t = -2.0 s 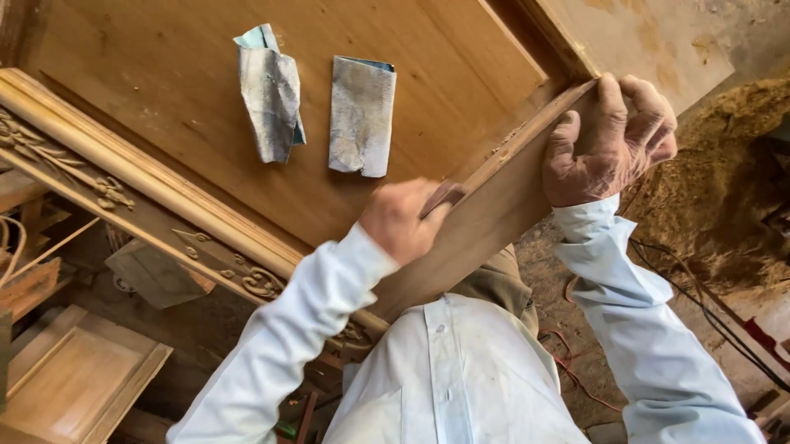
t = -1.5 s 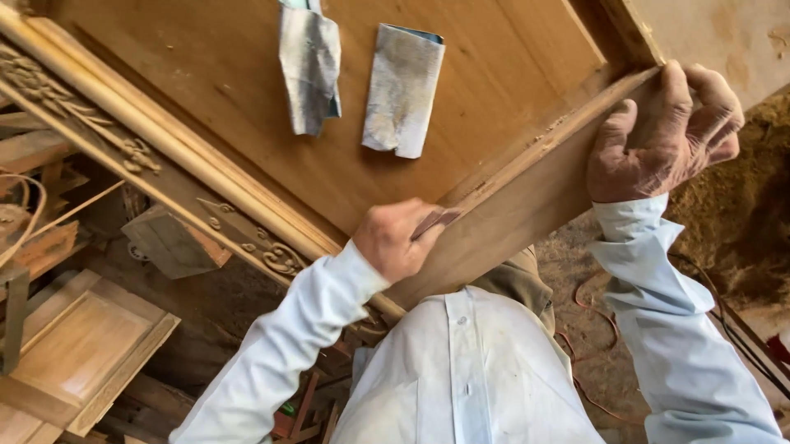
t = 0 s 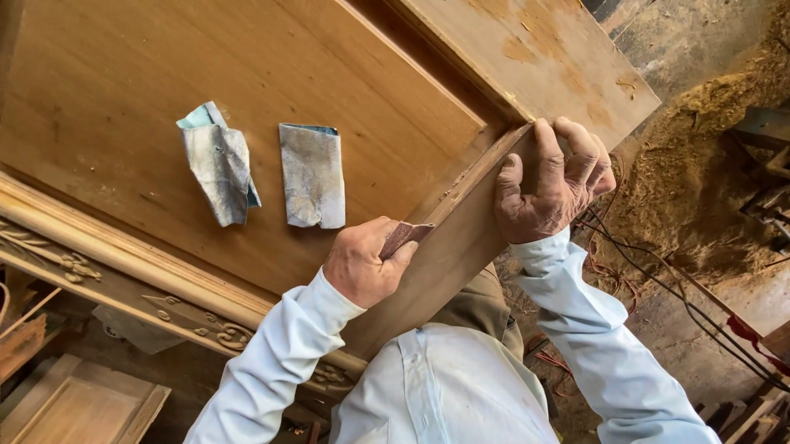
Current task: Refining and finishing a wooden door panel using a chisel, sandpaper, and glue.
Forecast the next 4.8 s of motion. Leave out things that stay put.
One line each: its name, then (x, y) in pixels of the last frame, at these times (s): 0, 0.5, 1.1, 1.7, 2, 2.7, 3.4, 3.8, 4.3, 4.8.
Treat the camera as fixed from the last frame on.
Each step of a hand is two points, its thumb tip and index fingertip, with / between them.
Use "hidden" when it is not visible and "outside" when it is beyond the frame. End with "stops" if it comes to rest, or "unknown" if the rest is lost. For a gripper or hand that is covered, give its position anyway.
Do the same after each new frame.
folded dark red sandpaper: (405, 237) (443, 195) (496, 129) (358, 306) (409, 240) (208, 231) (250, 256) stops
left hand: (413, 241)/(411, 239) (451, 190)/(451, 195) (504, 136)/(491, 142) (357, 311)/(369, 304) (410, 249)/(416, 243) (239, 229)/(208, 234) (497, 309)/(492, 272) (548, 319)/(557, 297) (659, 266)/(674, 261) outside
right hand: (507, 158)/(535, 123) (508, 158)/(535, 123) (510, 159)/(543, 121) (515, 161)/(549, 121) (517, 159)/(548, 120) (418, 233)/(463, 186) (636, 296)/(637, 265) (626, 336)/(635, 313) outside outside

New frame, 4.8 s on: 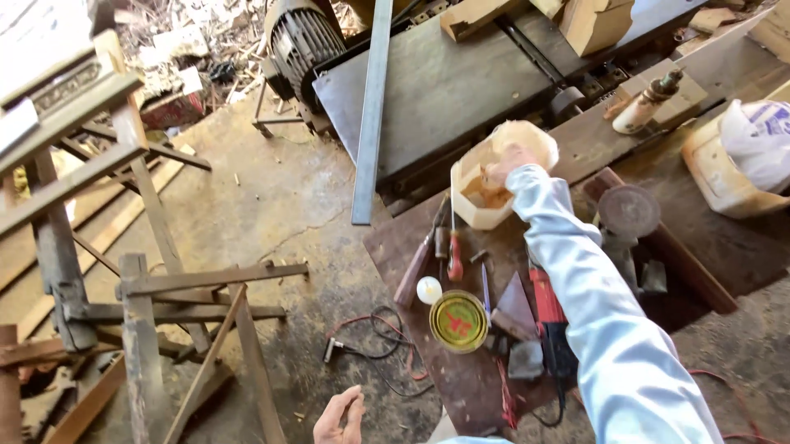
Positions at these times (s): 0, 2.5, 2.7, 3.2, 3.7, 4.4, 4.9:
white glue bottle with long nozzle: (428, 290) (290, 416) outside outside outside outside outside
left hand: (360, 400)/(363, 388) outside outside outside outside outside outside
right hand: (487, 169)/(505, 161) (320, 373)/(316, 355) outside outside outside outside outside

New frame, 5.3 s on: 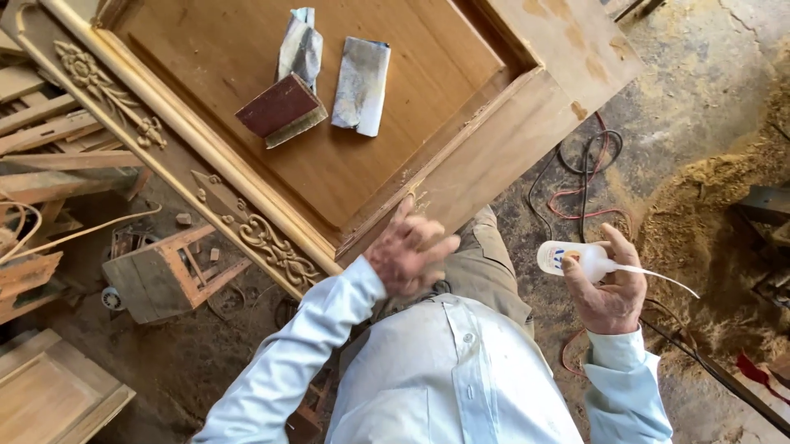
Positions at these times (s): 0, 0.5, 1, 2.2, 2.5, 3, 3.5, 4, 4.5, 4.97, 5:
white glue bottle with long nozzle: (575, 260) (576, 259) (574, 258) (553, 256) (570, 264) (589, 267) (596, 257) (597, 256) stops
left hand: (442, 279)/(456, 241) (478, 254)/(490, 206) (495, 243)/(490, 195) (436, 275)/(436, 242) (443, 277)/(433, 242) (486, 245)/(474, 204) (522, 221)/(501, 184) (494, 230)/(469, 168) (467, 264)/(472, 213) (501, 264)/(522, 217) (489, 254)/(500, 204)
right hand: (568, 260)/(604, 227) (567, 259)/(603, 225) (565, 258)/(602, 224) (545, 258)/(575, 221) (562, 265)/(597, 231) (581, 269)/(616, 239) (590, 258)/(625, 227) (590, 256)/(628, 226) (592, 255)/(631, 226) stops

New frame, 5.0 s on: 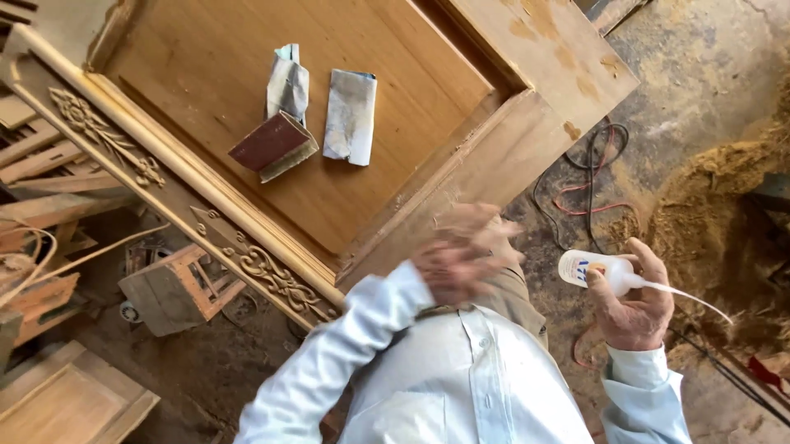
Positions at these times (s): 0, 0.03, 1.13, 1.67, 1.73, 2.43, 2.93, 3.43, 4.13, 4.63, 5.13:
white glue bottle with long nozzle: (596, 271) (598, 273) (616, 287) (615, 283) (614, 282) (619, 284) (619, 277) (597, 278) (493, 268) (427, 298) (430, 275)
left hand: (494, 287)/(512, 240) (483, 274)/(492, 226) (495, 264)/(518, 225) (464, 295)/(451, 252) (479, 278)/(467, 235) (516, 245)/(501, 207) (555, 210)/(538, 171) (466, 275)/(451, 247) (455, 317)/(425, 273) (446, 307)/(410, 288) (446, 283)/(412, 265)
right hand: (591, 271)/(629, 241) (593, 271)/(630, 242) (609, 285)/(655, 260) (611, 283)/(655, 259) (610, 283)/(653, 259) (614, 285)/(659, 261) (614, 279)/(660, 252) (593, 279)/(635, 249) (485, 283)/(469, 224) (441, 294)/(425, 277) (448, 262)/(434, 246)

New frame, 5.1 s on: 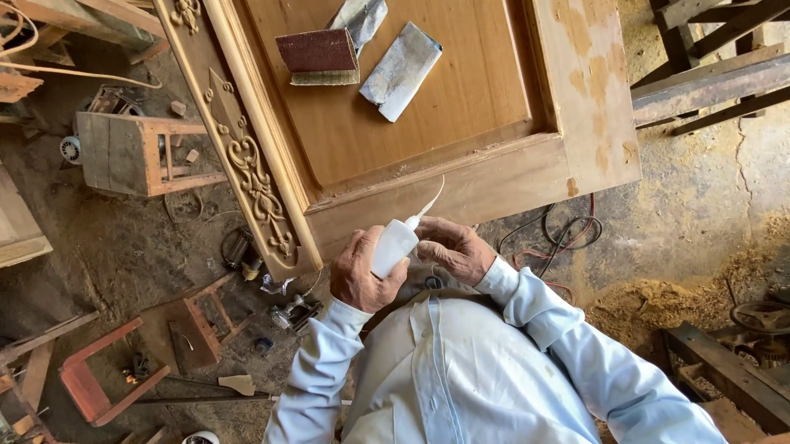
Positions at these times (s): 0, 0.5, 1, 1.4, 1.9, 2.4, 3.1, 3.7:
white glue bottle with long nozzle: (394, 247) (386, 250) (377, 255) (367, 261) (352, 267) (330, 281) (483, 260) (582, 321)
left hand: (404, 260)/(384, 230) (396, 261)/(376, 232) (386, 264)/(366, 239) (377, 268)/(355, 245) (362, 275)/(340, 251) (339, 287)/(318, 267) (476, 279)/(474, 246) (466, 258)/(506, 237)
right hand: (414, 244)/(409, 226) (411, 245)/(405, 225) (404, 250)/(398, 228) (395, 250)/(388, 229) (381, 255)/(371, 234) (355, 266)/(343, 245) (450, 287)/(455, 229) (554, 314)/(594, 297)

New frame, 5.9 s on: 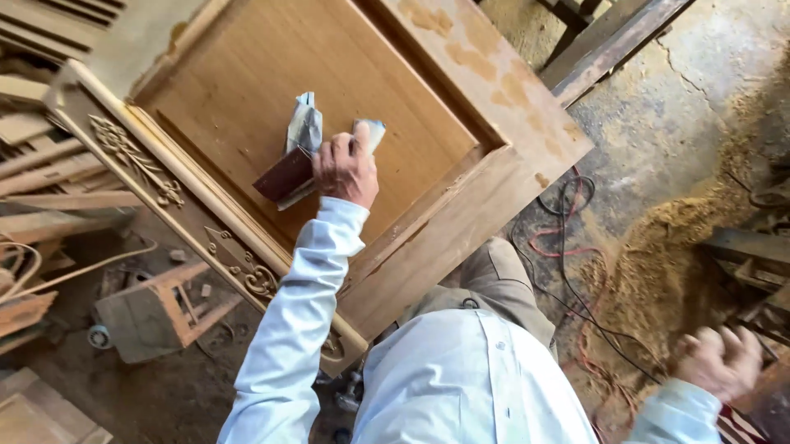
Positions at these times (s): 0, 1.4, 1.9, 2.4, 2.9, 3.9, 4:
folded dark red sandpaper: (285, 179) (293, 178) (382, 285) (382, 282) (394, 290) (400, 304) (401, 302)
crumpled grey-blue sandpaper: (304, 126) (279, 128) stops
left hand: (366, 155)/(360, 125) (290, 198)/(280, 189) (383, 290)/(360, 248) (397, 298)/(371, 236) (393, 306)/(395, 268) (399, 320)/(399, 285) (397, 318)/(399, 287)
right hand: (715, 332)/(746, 333) (503, 241)/(501, 235) (397, 293)/(389, 256) (388, 300)/(380, 285) (393, 307)/(385, 266) (395, 319)/(393, 281) (397, 313)/(394, 283)

